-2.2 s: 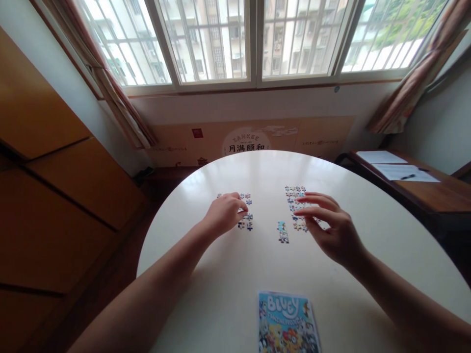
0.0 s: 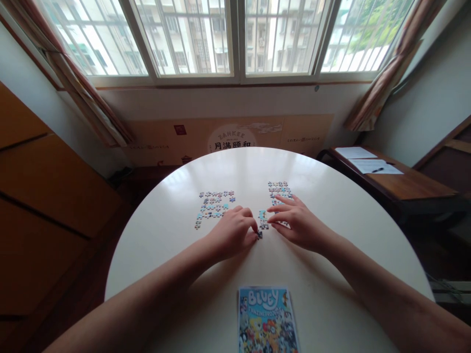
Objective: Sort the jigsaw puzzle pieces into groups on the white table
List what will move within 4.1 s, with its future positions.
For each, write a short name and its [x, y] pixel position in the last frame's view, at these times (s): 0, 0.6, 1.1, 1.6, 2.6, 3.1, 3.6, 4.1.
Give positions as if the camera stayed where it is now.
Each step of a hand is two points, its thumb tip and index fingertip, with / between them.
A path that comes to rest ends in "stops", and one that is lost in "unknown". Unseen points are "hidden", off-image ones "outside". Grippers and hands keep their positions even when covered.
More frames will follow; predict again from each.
left hand: [255, 235]/[258, 236] [261, 232]/[264, 231] [260, 232]/[265, 233] [259, 233]/[265, 234] [261, 231]/[268, 237] [260, 231]/[268, 236] [261, 234]/[264, 240] [261, 232]/[270, 230]
right hand: [276, 224]/[269, 228] [275, 225]/[268, 230] [273, 228]/[266, 232] [274, 229]/[265, 233] [270, 233]/[267, 234] [271, 232]/[266, 236] stops

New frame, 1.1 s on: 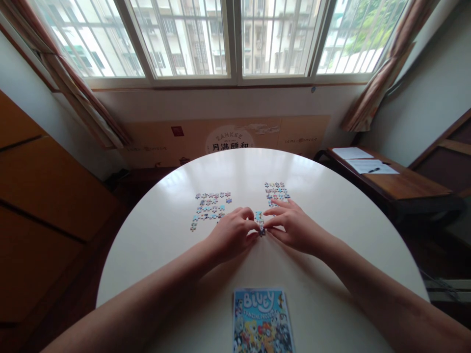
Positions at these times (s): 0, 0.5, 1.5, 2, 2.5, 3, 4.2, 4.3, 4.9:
right hand: [270, 229]/[262, 233] [270, 231]/[261, 235] [266, 234]/[263, 236] [267, 233]/[262, 237] [266, 233]/[262, 237] [269, 232]/[267, 235] [277, 219]/[271, 220] stops

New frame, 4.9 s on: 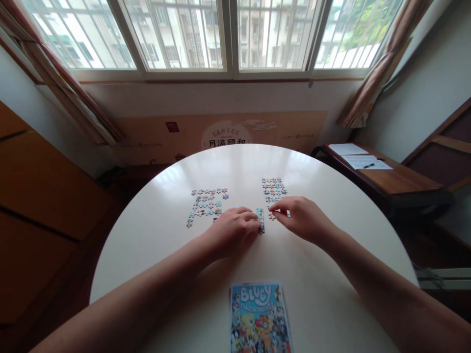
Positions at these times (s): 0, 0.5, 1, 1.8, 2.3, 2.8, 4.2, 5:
left hand: [257, 230]/[262, 235] [252, 227]/[254, 225] [241, 212]/[238, 215] [202, 180]/[200, 186] [185, 183]/[189, 183] [183, 190]/[192, 186] [190, 191]/[199, 191] [203, 201]/[205, 201]
right hand: [276, 213]/[270, 214] [274, 219]/[266, 220] [266, 230]/[264, 234] [268, 217]/[266, 221] [276, 205]/[274, 206] [276, 205]/[271, 203] stops

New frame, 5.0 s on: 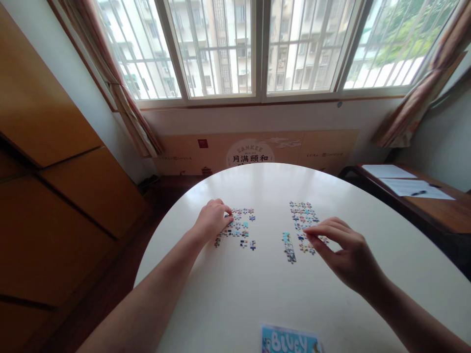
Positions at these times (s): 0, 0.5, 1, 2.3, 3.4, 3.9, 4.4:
reddish multicolored jigsaw piece: [231, 216] [231, 216] [246, 214] [294, 273] [296, 264] stops
left hand: [232, 218]/[233, 217] [232, 219]/[232, 216] [245, 217]/[246, 219] [286, 272]/[288, 272] [290, 262]/[287, 267] [289, 262]/[286, 266] [285, 259]/[289, 264]
right hand: [311, 237]/[306, 236] [309, 238]/[305, 237] [307, 238]/[302, 238] [300, 258]/[296, 262] [298, 261]/[296, 266] [297, 261]/[297, 264] [302, 256]/[299, 260]

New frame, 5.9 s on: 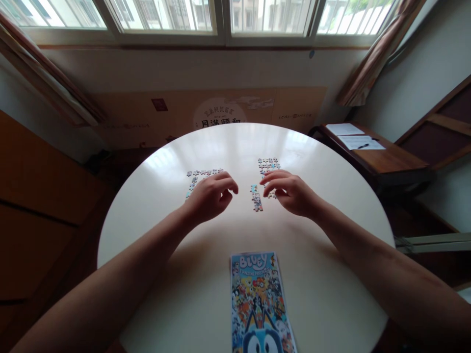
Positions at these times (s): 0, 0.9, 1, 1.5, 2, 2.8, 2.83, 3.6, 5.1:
blue patterned jigsaw piece: [212, 191] [212, 191] [212, 191] [212, 191] [212, 191] [212, 191] [212, 191] [237, 206] [242, 213]
left hand: [225, 192]/[236, 196] [215, 188]/[220, 196] [216, 187]/[223, 196] [226, 180]/[219, 200] [178, 152]/[187, 173] [206, 186]/[209, 191] [207, 188]/[210, 192] [235, 206]/[239, 209] [238, 216]/[244, 215]
right hand: [281, 191]/[267, 200] [294, 194]/[293, 198] [293, 193]/[290, 198] [283, 174]/[286, 199] [294, 179]/[305, 204] [283, 191]/[288, 213] [282, 192]/[287, 212] [266, 192]/[270, 208] [261, 208]/[256, 213]

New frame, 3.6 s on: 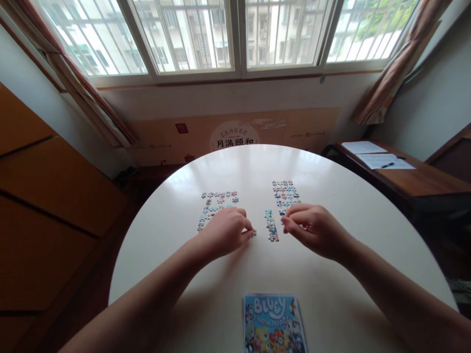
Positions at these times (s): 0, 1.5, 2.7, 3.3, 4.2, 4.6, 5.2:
blue patterned jigsaw piece: [253, 233] [258, 242] [276, 244] stops
left hand: [251, 233]/[254, 236] [254, 245]/[261, 244] [271, 244]/[274, 247] [264, 244]/[263, 247] [271, 243]/[269, 247] [219, 187]/[217, 198] [202, 184]/[203, 204]
right hand: [285, 222]/[290, 240] [279, 238]/[273, 243] [278, 237]/[273, 243] [278, 240]/[274, 241] [282, 245]/[276, 248] [279, 243]/[274, 243] [302, 218]/[302, 243]

